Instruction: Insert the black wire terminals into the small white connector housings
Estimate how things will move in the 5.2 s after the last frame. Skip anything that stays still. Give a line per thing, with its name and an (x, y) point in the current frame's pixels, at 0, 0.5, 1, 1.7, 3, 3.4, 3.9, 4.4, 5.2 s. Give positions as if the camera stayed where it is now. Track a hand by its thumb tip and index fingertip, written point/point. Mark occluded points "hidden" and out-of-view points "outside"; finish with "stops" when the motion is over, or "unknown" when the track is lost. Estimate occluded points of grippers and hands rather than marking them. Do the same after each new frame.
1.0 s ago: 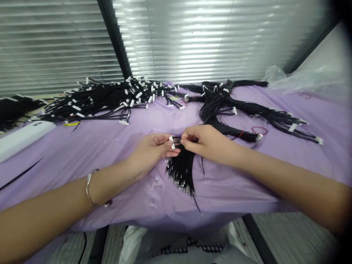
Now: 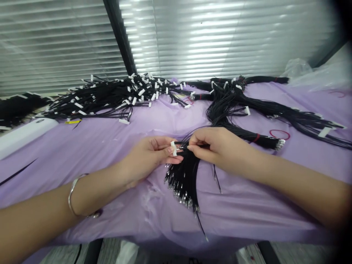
right hand: (193, 149)/(196, 155) (190, 147)/(192, 153) (189, 148)/(192, 154) (189, 150)/(193, 158) (188, 145)/(191, 152) (187, 147)/(187, 152) (189, 151)/(185, 154) (185, 151)/(180, 155) (184, 149)/(184, 155)

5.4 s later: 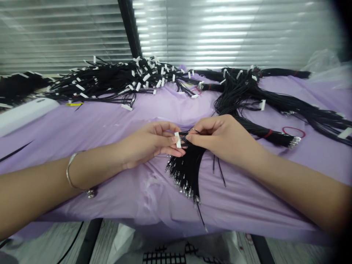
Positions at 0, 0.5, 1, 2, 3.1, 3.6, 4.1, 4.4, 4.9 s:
white connector housing with black wires: (178, 139) (177, 140) (177, 140) (177, 140) (176, 133) (176, 132) (177, 138) stops
left hand: (179, 141)/(183, 133) (178, 141)/(184, 136) (179, 141)/(184, 137) (179, 135)/(183, 139) (178, 131)/(184, 132) (179, 128)/(184, 131) (180, 134)/(187, 135) (182, 137)/(191, 136) (183, 138)/(192, 136)
right hand: (189, 137)/(189, 143) (191, 134)/(197, 143) (192, 140)/(190, 144) (186, 141)/(188, 144) (195, 150)/(194, 145) (201, 159)/(186, 138) (199, 138)/(199, 143) (202, 135)/(201, 142) (201, 136)/(205, 144)

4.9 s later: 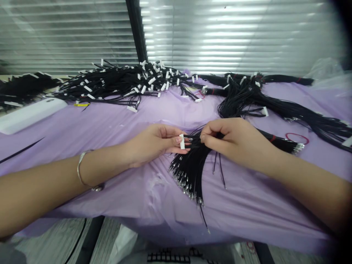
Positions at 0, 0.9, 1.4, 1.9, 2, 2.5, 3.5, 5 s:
black wire with metal terminal: (202, 137) (201, 137) (202, 138) (203, 137) (201, 138) (197, 140) (194, 141) (201, 138)
right hand: (205, 140)/(208, 148) (205, 140)/(206, 148) (206, 141)/(208, 149) (206, 141)/(211, 149) (206, 142)/(210, 149) (202, 144)/(200, 149) (197, 144)/(195, 151) (205, 142)/(204, 146)

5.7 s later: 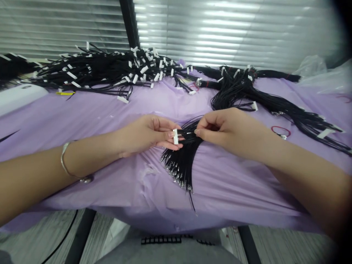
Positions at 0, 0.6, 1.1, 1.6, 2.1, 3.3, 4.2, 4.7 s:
white connector housing with black wires: (175, 136) (175, 137) (175, 136) (176, 136) (176, 135) (177, 135) (168, 122) (169, 124)
black wire with metal terminal: (196, 132) (195, 132) (195, 133) (187, 133) (187, 132) (185, 132) hidden hidden
black wire with metal terminal: hidden hidden hidden hidden hidden hidden (184, 153) (183, 145)
left hand: (179, 137)/(185, 134) (179, 139)/(185, 133) (178, 135)/(184, 133) (180, 137)/(185, 134) (181, 134)/(186, 131) (180, 134)/(185, 132) (172, 119)/(173, 123) (176, 125)/(179, 125)
right hand: (201, 134)/(204, 141) (200, 135)/(202, 140) (200, 136)/(200, 142) (191, 137)/(190, 144) (191, 135)/(188, 142) (185, 133)/(182, 140) (186, 152)/(184, 155) (184, 146)/(186, 150)

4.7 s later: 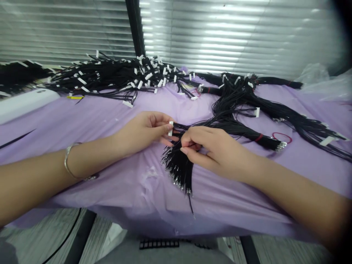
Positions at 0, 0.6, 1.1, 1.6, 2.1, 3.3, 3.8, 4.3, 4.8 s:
white connector housing with black wires: (171, 128) (174, 137) stops
black wire with metal terminal: (184, 148) (194, 132) (194, 136) (191, 138) (187, 140) hidden hidden hidden hidden
left hand: (177, 129)/(180, 129) (178, 137)/(178, 133) (176, 138)/(177, 133) (177, 139)/(177, 133) (177, 138)/(178, 133) (178, 136)/(180, 133) (178, 137)/(184, 135) (177, 138)/(184, 137) (179, 140)/(182, 137)
right hand: (184, 149)/(186, 153) (192, 136)/(192, 142) (194, 140)/(197, 147) (192, 141)/(192, 149) (187, 141)/(191, 149) (186, 151)/(188, 154) (196, 140)/(195, 143) (189, 143)/(189, 148) (180, 142)/(182, 145)

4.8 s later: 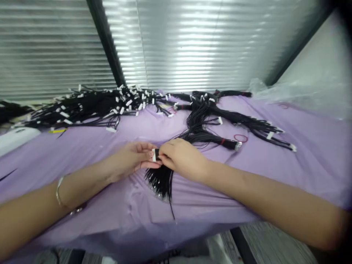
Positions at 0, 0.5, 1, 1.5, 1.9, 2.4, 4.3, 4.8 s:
white connector housing with black wires: (155, 155) (160, 125) (268, 106) hidden hidden hidden hidden hidden
left hand: (158, 157)/(160, 154) (174, 137)/(176, 127) (190, 166)/(181, 143) (163, 137)/(164, 129) (97, 129)/(102, 123) (62, 80)/(76, 78) (91, 116)/(84, 95) (105, 130)/(103, 116)
right hand: (159, 158)/(162, 160) (193, 118)/(192, 121) (235, 104)/(237, 104) (211, 101)/(210, 88) (193, 117)/(189, 101) (159, 118)/(153, 90) unknown

